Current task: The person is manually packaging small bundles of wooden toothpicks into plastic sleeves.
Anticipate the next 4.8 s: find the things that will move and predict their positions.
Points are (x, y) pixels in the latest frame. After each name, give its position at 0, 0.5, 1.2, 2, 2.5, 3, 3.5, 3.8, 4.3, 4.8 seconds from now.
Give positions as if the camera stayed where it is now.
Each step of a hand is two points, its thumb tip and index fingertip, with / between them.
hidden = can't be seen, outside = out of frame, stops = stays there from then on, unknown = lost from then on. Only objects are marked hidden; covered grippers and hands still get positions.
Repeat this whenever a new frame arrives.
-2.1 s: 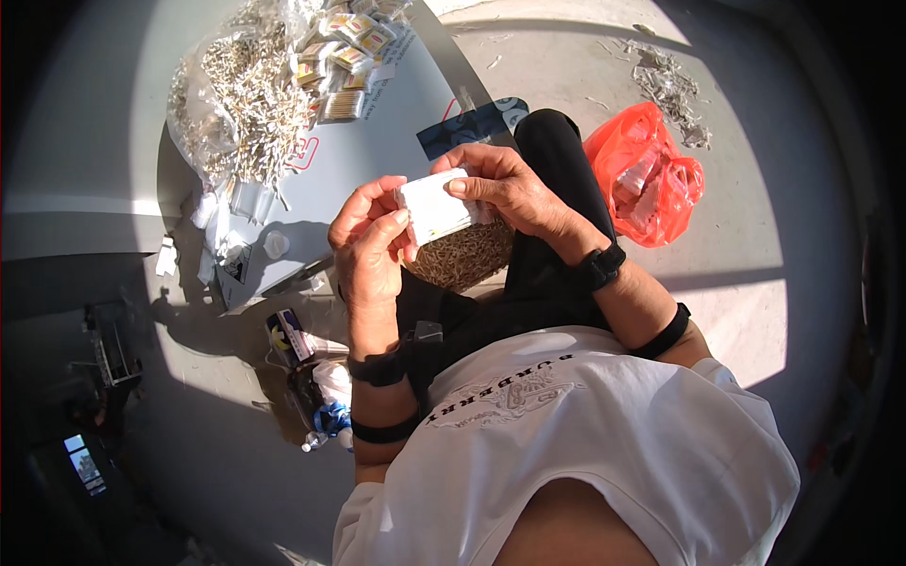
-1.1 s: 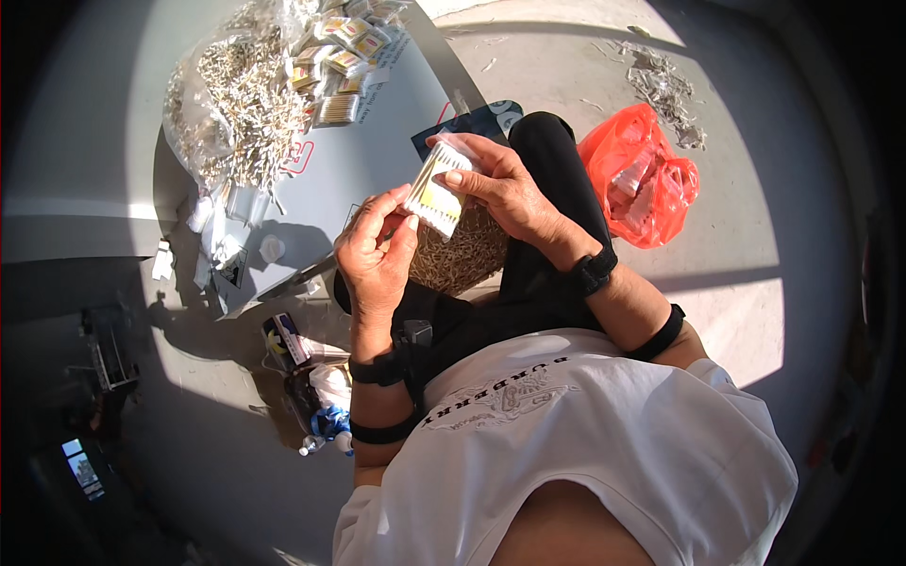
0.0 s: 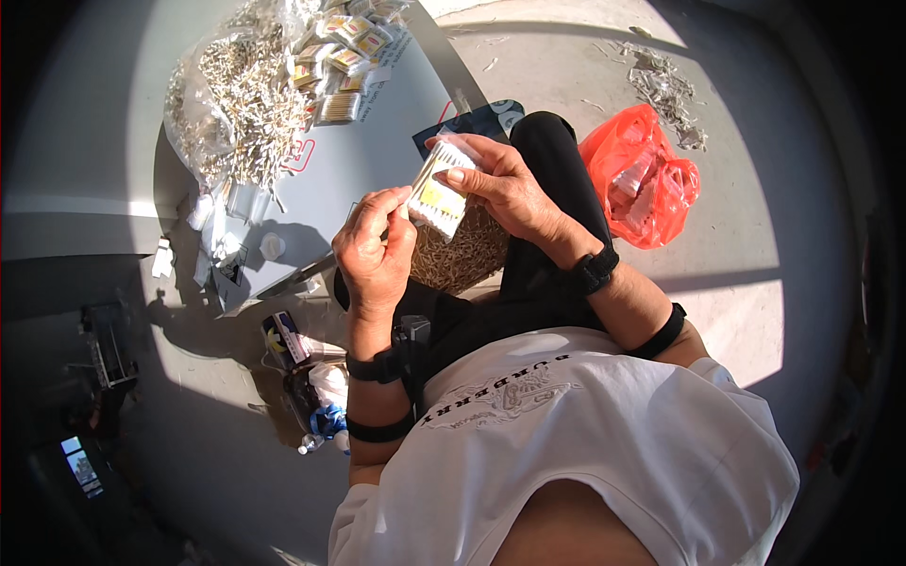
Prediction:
clear packet of cotton swabs with yellow label: (440, 190) (443, 191) (447, 193) (447, 193) (446, 194) (447, 197) (448, 198) (451, 197) (448, 171) (426, 191)
left hand: (401, 215)/(401, 189) (407, 214)/(404, 193) (410, 216)/(404, 195) (434, 223)/(417, 187) (431, 219)/(417, 184) (416, 213)/(413, 186) (411, 205)/(413, 181) (436, 210)/(429, 179) (460, 200)/(424, 180) (431, 204)/(409, 181)
right hand: (449, 174)/(430, 146) (450, 175)/(429, 152) (455, 170)/(426, 164) (456, 169)/(427, 172) (455, 166)/(429, 175) (457, 167)/(432, 177) (456, 167)/(433, 181) (456, 165)/(435, 179) (469, 167)/(436, 156) (455, 201)/(435, 152)

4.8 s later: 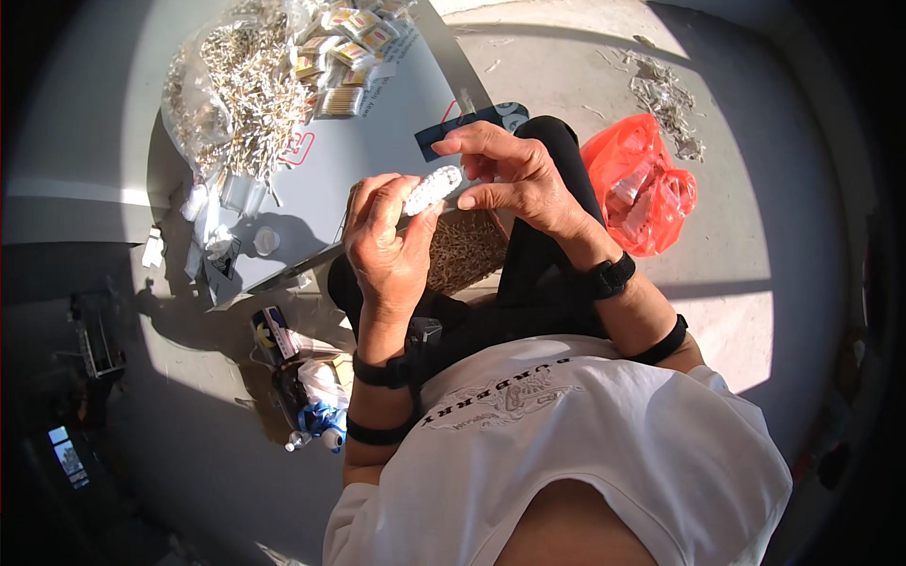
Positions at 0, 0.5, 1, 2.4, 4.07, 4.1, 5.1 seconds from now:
left hand: (436, 204)/(415, 180) (439, 208)/(423, 181) (437, 202)/(422, 181) (420, 205)/(421, 172) (423, 210)/(421, 176) (422, 211)/(421, 177) (451, 207)/(435, 187)
right hand: (461, 203)/(444, 151) (456, 209)/(444, 183) (451, 209)/(439, 176) (450, 210)/(444, 171) (462, 209)/(448, 174) (462, 210)/(449, 176) (451, 214)/(434, 171)

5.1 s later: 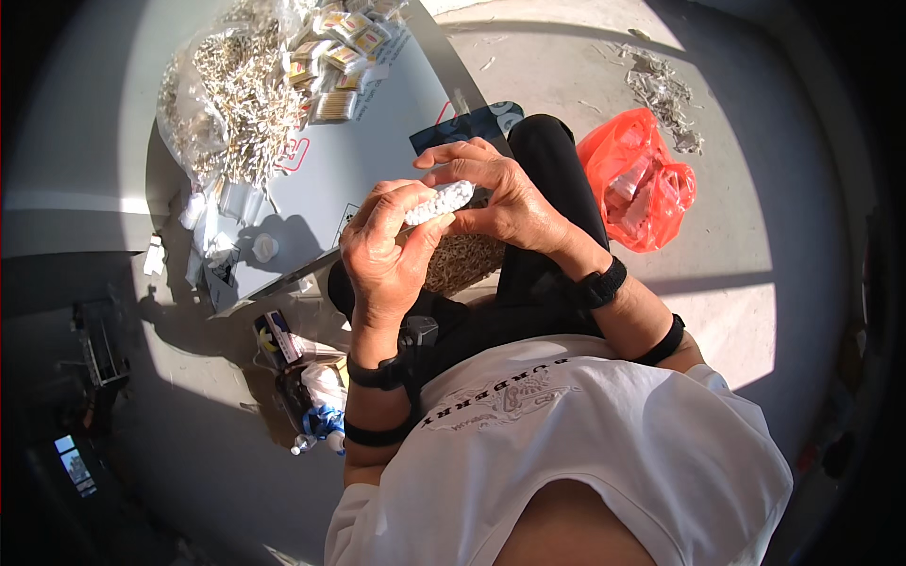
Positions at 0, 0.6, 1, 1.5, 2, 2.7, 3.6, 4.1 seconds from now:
clear packet of cotton swabs with yellow label: (439, 204) (446, 211) (424, 195) hidden hidden (439, 167) (426, 170) (428, 172)
left hand: (442, 213)/(424, 194) (474, 218)/(452, 192) (406, 183)/(404, 181) (442, 127)/(427, 104) (444, 128)/(432, 104) (415, 116)/(413, 107) (412, 184)/(399, 144) (413, 196)/(410, 160)
right hand: (443, 219)/(424, 177) (432, 230)/(427, 213) (439, 198)/(438, 194) (438, 158)/(448, 163) (450, 159)/(457, 163) stops

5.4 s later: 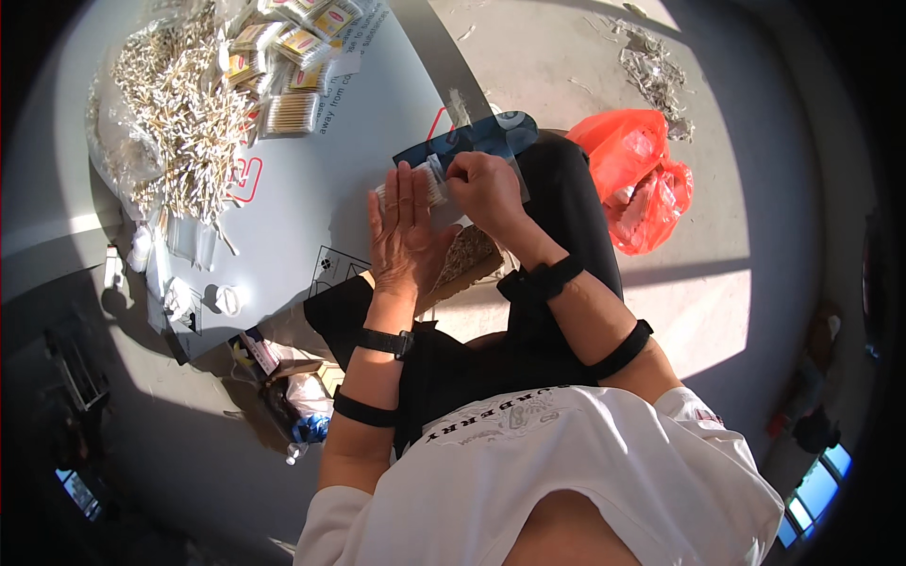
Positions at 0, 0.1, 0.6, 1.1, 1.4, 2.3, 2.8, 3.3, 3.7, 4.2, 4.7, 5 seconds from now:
clear packet of cotton swabs with yellow label: (415, 187) (413, 185) (415, 188) (418, 191) (424, 201) (406, 198) (431, 226) (437, 229) (432, 230) (431, 224) (430, 230) (426, 230)
left hand: (449, 225)/(415, 167) (447, 224)/(414, 167) (428, 151)/(403, 110) (418, 140)/(383, 106) (426, 149)/(397, 109) (406, 215)/(386, 213) (461, 235)/(431, 216) (459, 235)/(440, 219) (461, 233)/(434, 216) (456, 236)/(425, 217) (432, 236)/(412, 218) (430, 235)/(413, 219)
right hand: (452, 178)/(453, 179) (453, 176)/(452, 176) (464, 155)/(462, 156) (461, 157)/(457, 159) (462, 160)/(458, 161) (432, 215)/(426, 186) (432, 237)/(425, 211) (424, 244)/(420, 223) (420, 246)/(418, 226) (419, 245)/(417, 223) (447, 242)/(433, 216) (440, 238)/(435, 212)

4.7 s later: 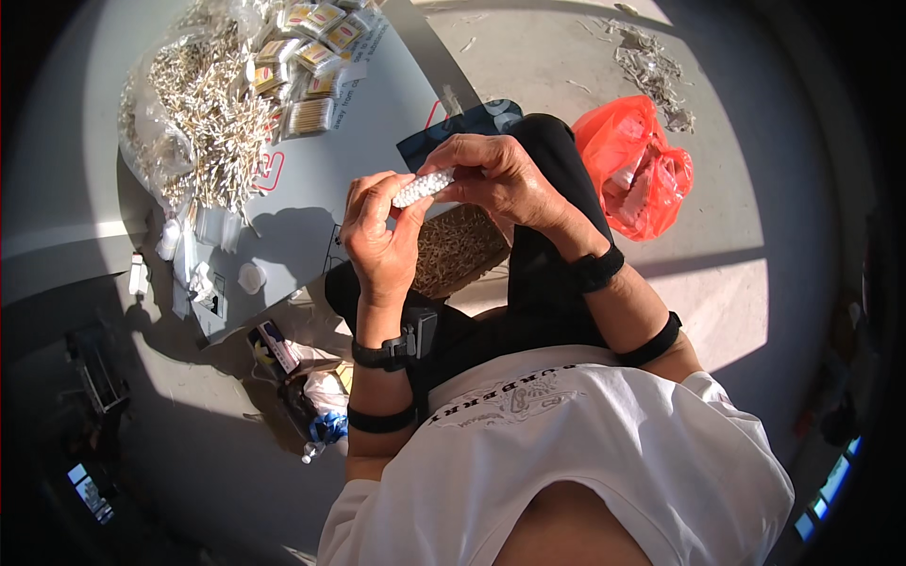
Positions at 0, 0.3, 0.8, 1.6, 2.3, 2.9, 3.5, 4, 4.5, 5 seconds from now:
clear packet of cotton swabs with yellow label: (423, 188) (421, 190) (423, 178) (418, 172) (427, 170) (435, 169) hidden hidden hidden (422, 171)
left hand: (427, 197)/(407, 178) (425, 195)/(409, 179) (419, 181)/(398, 156) (352, 155)/(344, 145) (450, 124)/(428, 104) (435, 125)/(411, 110) (449, 129)/(421, 107) (442, 127)/(416, 109) (438, 123)/(412, 108) (395, 159)/(389, 149)
right hand: (439, 199)/(424, 175) (433, 196)/(427, 174) (431, 197)/(417, 182) (426, 175)/(429, 158) (450, 164)/(461, 155) (453, 167)/(458, 172) (448, 163)/(459, 173) (449, 162)/(460, 170) stops

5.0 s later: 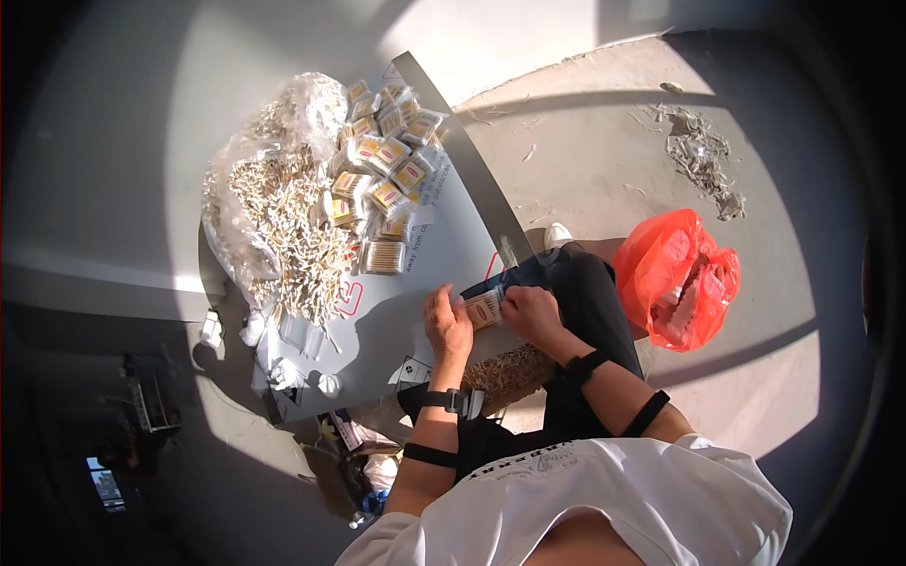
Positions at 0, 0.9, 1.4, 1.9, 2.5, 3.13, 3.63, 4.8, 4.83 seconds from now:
left hand: (459, 296)/(455, 286) (480, 319)/(472, 304) (484, 315)/(473, 301) (476, 308)/(470, 295) (470, 310)/(473, 300) (473, 314)/(477, 299) (472, 314)/(474, 300) (483, 312)/(481, 289) (483, 312)/(482, 290)
right hand: (503, 300)/(512, 304) (484, 320)/(482, 306) (486, 314)/(482, 300) (485, 310)/(481, 297) (486, 310)/(484, 302) (489, 309)/(485, 299) (489, 313)/(487, 300) (492, 312)/(488, 292) (492, 312)/(488, 292)

